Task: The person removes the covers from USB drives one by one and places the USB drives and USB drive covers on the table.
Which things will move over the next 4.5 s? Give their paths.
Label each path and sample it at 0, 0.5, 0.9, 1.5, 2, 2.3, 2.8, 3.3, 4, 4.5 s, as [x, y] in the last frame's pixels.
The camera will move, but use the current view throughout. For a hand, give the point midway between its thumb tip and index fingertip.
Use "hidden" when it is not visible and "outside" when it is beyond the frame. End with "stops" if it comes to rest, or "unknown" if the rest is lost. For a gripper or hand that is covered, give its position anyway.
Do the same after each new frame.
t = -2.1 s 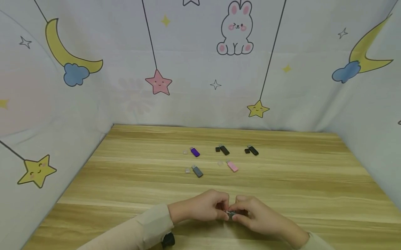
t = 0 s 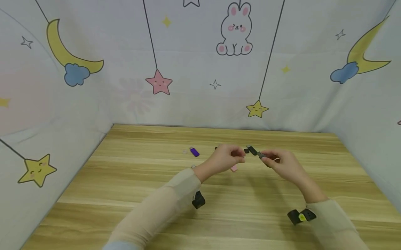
gray USB drive: [263, 158] [264, 155] [263, 155] [263, 159] [263, 165] stops
clear USB drive cover: [244, 157] [249, 153] [252, 154] [253, 157] [251, 162] [251, 162] stops
left hand: [241, 158] [246, 152] [248, 153] [248, 157] [247, 160] stops

